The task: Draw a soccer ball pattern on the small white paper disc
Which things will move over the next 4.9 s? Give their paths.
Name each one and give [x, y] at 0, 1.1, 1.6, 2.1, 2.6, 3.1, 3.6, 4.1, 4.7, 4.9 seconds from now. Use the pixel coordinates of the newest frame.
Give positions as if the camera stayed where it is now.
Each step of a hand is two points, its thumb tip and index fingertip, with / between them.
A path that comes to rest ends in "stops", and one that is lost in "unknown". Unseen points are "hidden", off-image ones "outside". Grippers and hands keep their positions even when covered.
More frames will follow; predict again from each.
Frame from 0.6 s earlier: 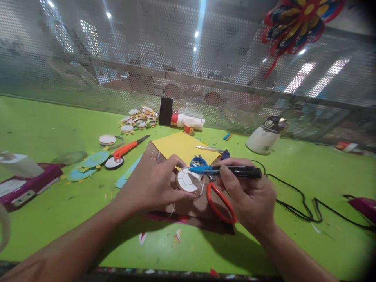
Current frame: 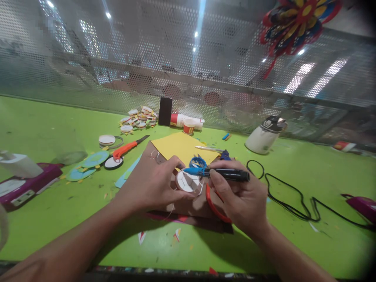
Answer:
right hand: [211, 175]/[212, 169] [211, 176]/[210, 173] [212, 176]/[212, 172] [211, 175]/[211, 171] [210, 175]/[209, 172] [207, 182]/[210, 178] [211, 176]/[213, 175] [210, 177]/[211, 174] [208, 177]/[208, 177] [207, 181]/[207, 178]

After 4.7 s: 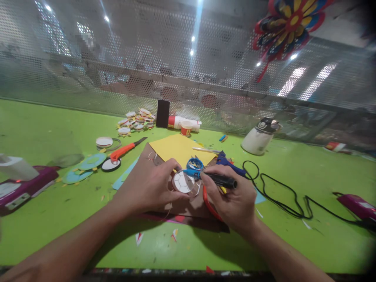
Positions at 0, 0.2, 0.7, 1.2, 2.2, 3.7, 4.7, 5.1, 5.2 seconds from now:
black marker with blue tip: [210, 177] [209, 179] [221, 181] [216, 177] [213, 175] [221, 177] [215, 177] stops
right hand: [204, 177]/[204, 177] [203, 181]/[203, 177] [213, 179]/[215, 177] [208, 176]/[209, 175] [206, 174]/[209, 172] [212, 175]/[215, 176] [207, 176]/[210, 176] [204, 177]/[208, 176] [208, 178]/[211, 176]

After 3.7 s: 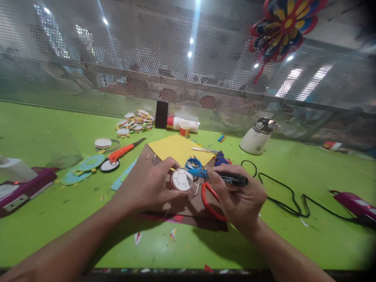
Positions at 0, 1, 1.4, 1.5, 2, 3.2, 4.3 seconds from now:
black marker with blue tip: [217, 176] [212, 176] [212, 177] [213, 177] [219, 177] [206, 180] [219, 176]
right hand: [209, 174]/[212, 175] [204, 175]/[207, 175] [202, 176]/[205, 175] [205, 177]/[208, 175] [211, 178]/[212, 170] [201, 182]/[199, 177] [212, 175]/[212, 172]

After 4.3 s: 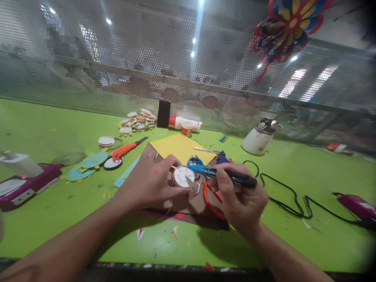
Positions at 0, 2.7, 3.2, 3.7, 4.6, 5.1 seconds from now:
black marker with blue tip: [222, 175] [217, 163] [216, 168] [214, 169] [212, 168] [217, 167]
right hand: [215, 174]/[214, 170] [215, 161]/[214, 160] [211, 168]/[210, 166] [208, 170]/[208, 166] [207, 167]/[209, 167] [214, 165]/[215, 167]

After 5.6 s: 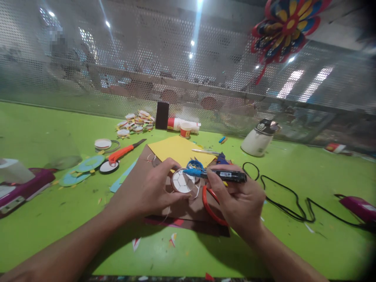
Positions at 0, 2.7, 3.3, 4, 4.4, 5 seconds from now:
black marker with blue tip: [214, 174] [206, 172] [205, 169] [238, 164] [230, 178] [226, 182]
right hand: [208, 174]/[210, 172] [199, 177]/[196, 171] [198, 173]/[196, 168] [237, 165]/[234, 157] [222, 178]/[221, 173] [214, 183]/[215, 175]

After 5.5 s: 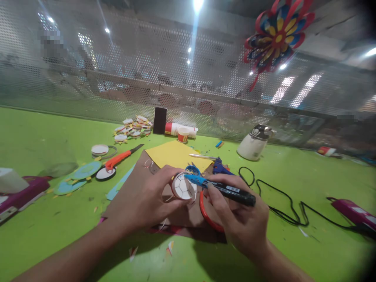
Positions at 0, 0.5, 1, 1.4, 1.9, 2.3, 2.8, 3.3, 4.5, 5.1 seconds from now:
black marker with blue tip: [219, 188] [220, 188] [218, 188] [230, 188] [224, 187] [222, 188] [221, 188] [221, 189] [226, 196] [219, 198]
right hand: [210, 190]/[209, 182] [209, 191]/[210, 182] [208, 191]/[209, 182] [218, 190]/[222, 181] [213, 189]/[216, 181] [211, 189]/[213, 182] [211, 189]/[213, 182] [210, 191]/[213, 183] [214, 197]/[218, 185] [209, 201]/[211, 190]

